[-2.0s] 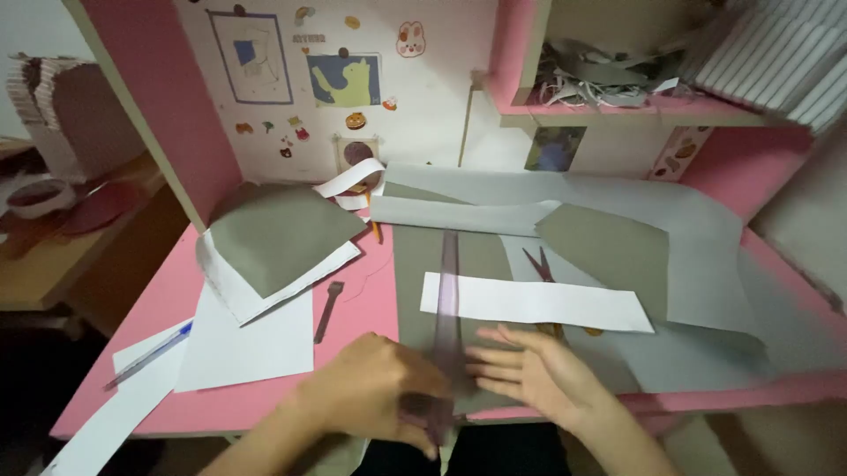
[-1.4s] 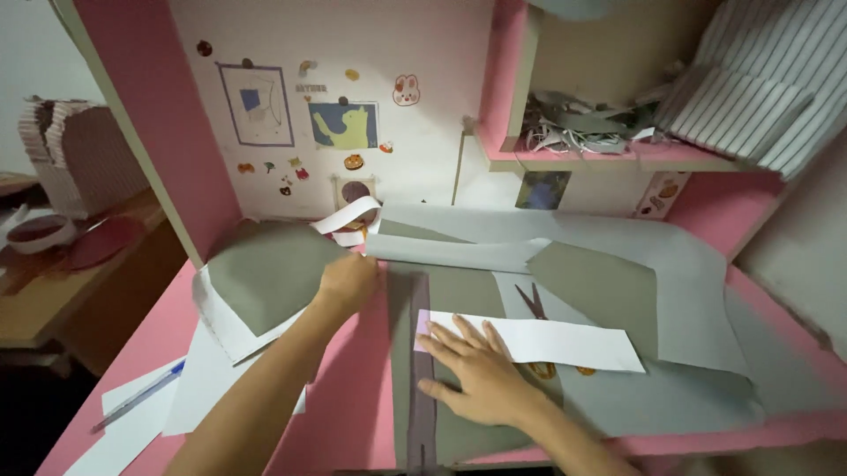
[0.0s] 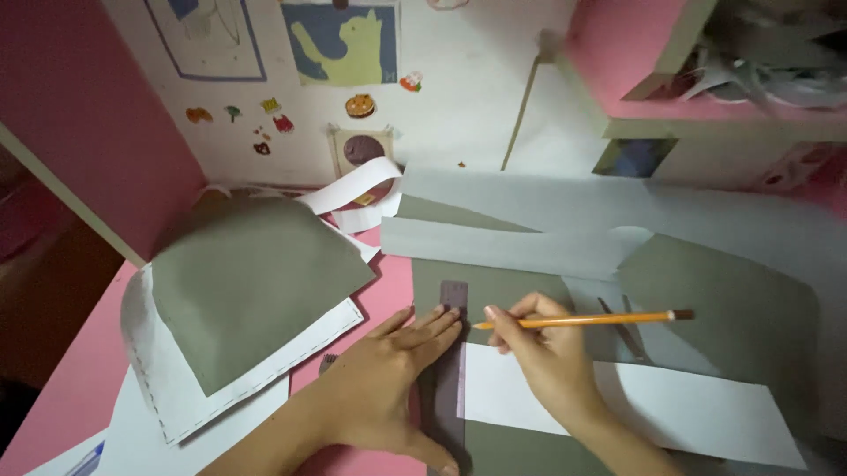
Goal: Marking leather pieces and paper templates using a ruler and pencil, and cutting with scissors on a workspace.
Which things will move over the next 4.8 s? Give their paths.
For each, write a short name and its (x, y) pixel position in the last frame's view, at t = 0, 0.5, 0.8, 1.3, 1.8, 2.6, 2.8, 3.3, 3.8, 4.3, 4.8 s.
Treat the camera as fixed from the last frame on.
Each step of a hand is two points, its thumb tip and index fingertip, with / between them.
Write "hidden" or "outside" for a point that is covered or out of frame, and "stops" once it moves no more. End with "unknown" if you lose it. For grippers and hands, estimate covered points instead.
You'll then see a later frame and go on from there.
translucent purple ruler: (450, 403) (444, 393) (444, 392) (442, 392) (441, 393) (442, 398) (442, 400) (442, 399) (437, 421) (419, 446) (401, 401)
orange pencil: (582, 320) (577, 330) (577, 333) (567, 338) (565, 339) (571, 338) (564, 343) (548, 412) (603, 347) (623, 417) (628, 364)
white rectangular paper strip: (619, 405) (619, 405) (619, 405) (619, 405) (619, 405) (619, 405) (619, 405) (619, 405) (619, 405) (623, 420) (562, 373)
left hand: outside/(462, 322) outside/(458, 319) outside/(460, 320) outside/(457, 321) outside/(457, 320) outside/(456, 320) outside/(455, 321) outside/(455, 324) outside/(451, 324) (448, 427)/(424, 335) (407, 389)/(408, 374)
right hand: (491, 311)/(506, 330) (490, 310)/(507, 345) (484, 317)/(499, 340) (476, 322)/(497, 356) (472, 324)/(495, 355) (479, 324)/(506, 356) (474, 323)/(500, 357) (462, 350)/(495, 375) (504, 311)/(499, 349) (593, 451)/(611, 405) (570, 324)/(595, 331)

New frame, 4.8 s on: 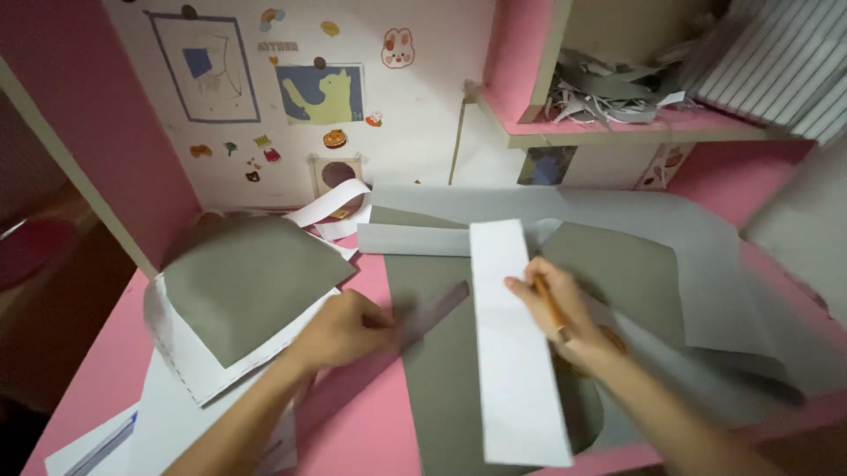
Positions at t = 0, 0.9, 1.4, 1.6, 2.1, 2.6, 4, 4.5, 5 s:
translucent purple ruler: (386, 352) (448, 361) (454, 376) (454, 370) (438, 344) (434, 338) (432, 344) stops
orange pencil: (549, 304) (480, 356) (489, 354) (525, 301) (489, 257) (486, 255) (482, 263) stops
white rectangular paper strip: (511, 333) (477, 370) (473, 373) (475, 365) stops
left hand: (391, 339)/(390, 334) (436, 328)/(435, 299) (453, 364)/(446, 334) (458, 406)/(435, 320) (454, 379)/(440, 292) (448, 386)/(430, 285) stops
right hand: (508, 284)/(525, 285) (463, 327)/(477, 329) (471, 318)/(483, 326) (487, 251)/(479, 278) (454, 231)/(439, 243) (446, 232)/(439, 243) (429, 249)/(433, 249) stops

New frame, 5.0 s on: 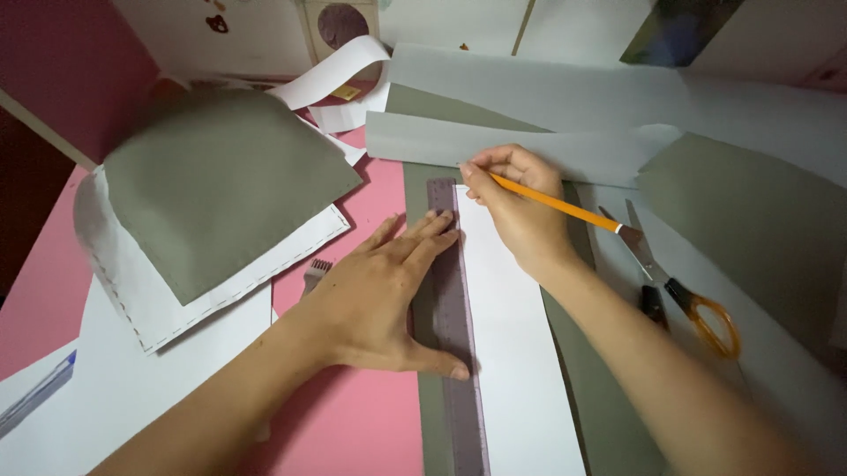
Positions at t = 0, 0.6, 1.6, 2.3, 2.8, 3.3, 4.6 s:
translucent purple ruler: (454, 317) (454, 318) (452, 320) (451, 322) (452, 324) (450, 334) (448, 363)
orange pencil: (547, 201) (546, 202) (550, 186) (547, 183) (530, 200) (476, 244) (619, 289)
left hand: (464, 382)/(456, 231) (462, 384)/(457, 237) (461, 388)/(456, 235) (458, 390)/(455, 237) (460, 389)/(454, 232) (460, 388)/(456, 230) (467, 418)/(450, 253)
right hand: (465, 167)/(473, 169) (464, 170)/(472, 171) (472, 157)/(490, 194) (473, 160)/(490, 194) (462, 173)/(487, 200) (441, 201)/(468, 216) (550, 216)/(528, 269)

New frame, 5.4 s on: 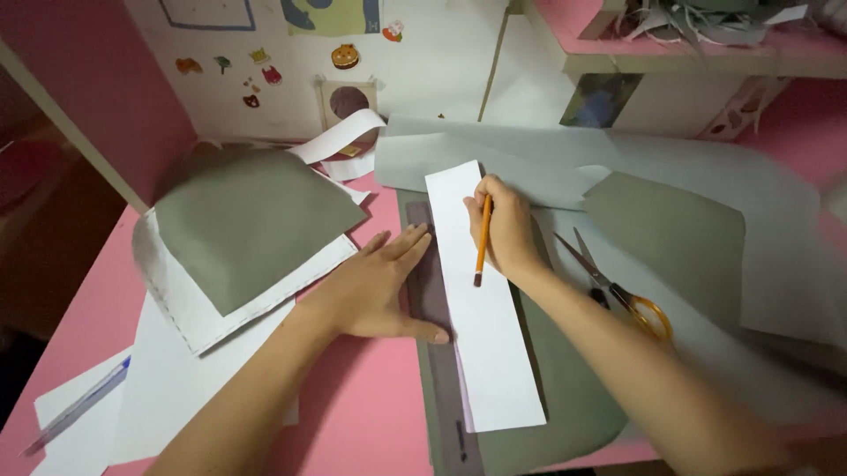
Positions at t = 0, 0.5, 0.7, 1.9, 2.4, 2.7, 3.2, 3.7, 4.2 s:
translucent purple ruler: (438, 321) (437, 322) (436, 321) (473, 317) (483, 318) (465, 326) (457, 328) stops
left hand: (450, 350)/(429, 239) (449, 356)/(424, 247) (447, 302)/(417, 242) (490, 339)/(488, 291) (490, 358)/(488, 284) (474, 395)/(464, 271) (471, 400)/(457, 270) (472, 397)/(450, 268) (468, 400)/(449, 271)
right hand: (466, 199)/(481, 205) (464, 210)/(478, 208) (466, 213)/(487, 211) (483, 206)/(493, 216) (479, 207)/(490, 216) stops

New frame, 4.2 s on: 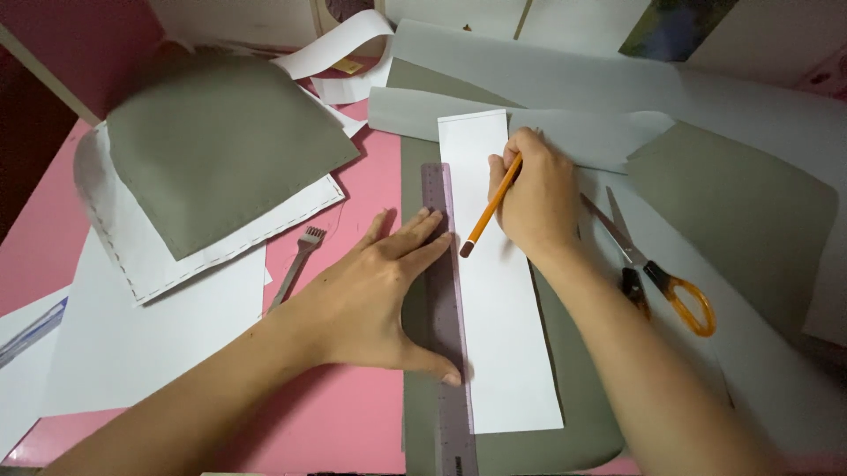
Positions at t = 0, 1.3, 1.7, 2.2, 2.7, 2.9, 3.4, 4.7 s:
orange pencil: (496, 197) (494, 197) (601, 190) (565, 227) (561, 228) (560, 234) (575, 322) (539, 182)
left hand: (454, 392)/(450, 233) (455, 392)/(451, 234) (454, 397)/(453, 236) (458, 397)/(456, 234) (455, 399)/(454, 242) (456, 399)/(451, 239) (454, 399)/(452, 243) (457, 404)/(458, 254)
right hand: (495, 156)/(509, 166) (488, 160)/(509, 170) (583, 93)/(557, 125) (463, 224)/(495, 260) (464, 226)/(492, 260) (467, 233)/(497, 268) (470, 343)/(516, 370) (457, 206)/(488, 237)

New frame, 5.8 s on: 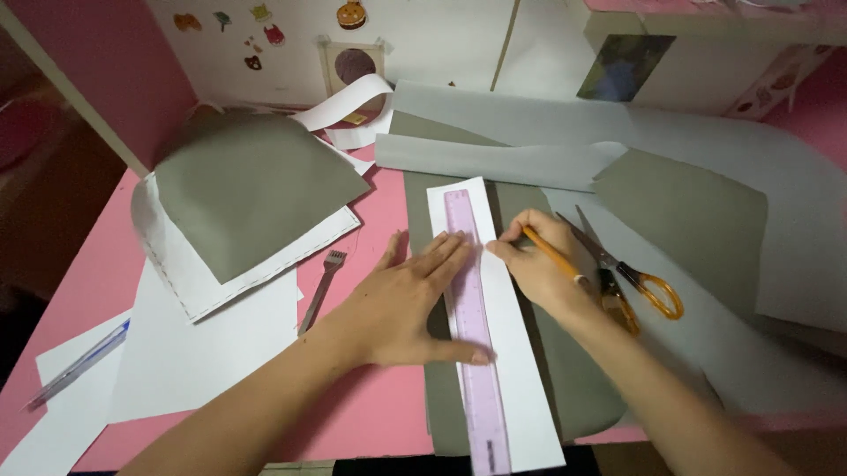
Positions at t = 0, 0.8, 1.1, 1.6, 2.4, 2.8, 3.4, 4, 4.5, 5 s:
translucent purple ruler: (471, 315) (452, 299) stops
orange pencil: (551, 253) (567, 224) (542, 217) (540, 208) (533, 210) (536, 210) (526, 205) (523, 206) (515, 215) (554, 285)
white rectangular paper strip: (484, 312) (498, 323) stops
left hand: (485, 363)/(471, 240) (472, 340)/(447, 241) (471, 342)/(452, 232) (478, 337)/(452, 228) (472, 339)/(449, 226) (473, 340)/(443, 226) stops
right hand: (488, 246)/(509, 245) (519, 155)/(499, 178) (494, 158)/(481, 179) (482, 176)/(489, 171) (467, 175)/(478, 184) (473, 176)/(481, 185) (465, 183)/(477, 212) (463, 185)/(476, 208) (461, 190)/(475, 211) (472, 253)/(495, 282)

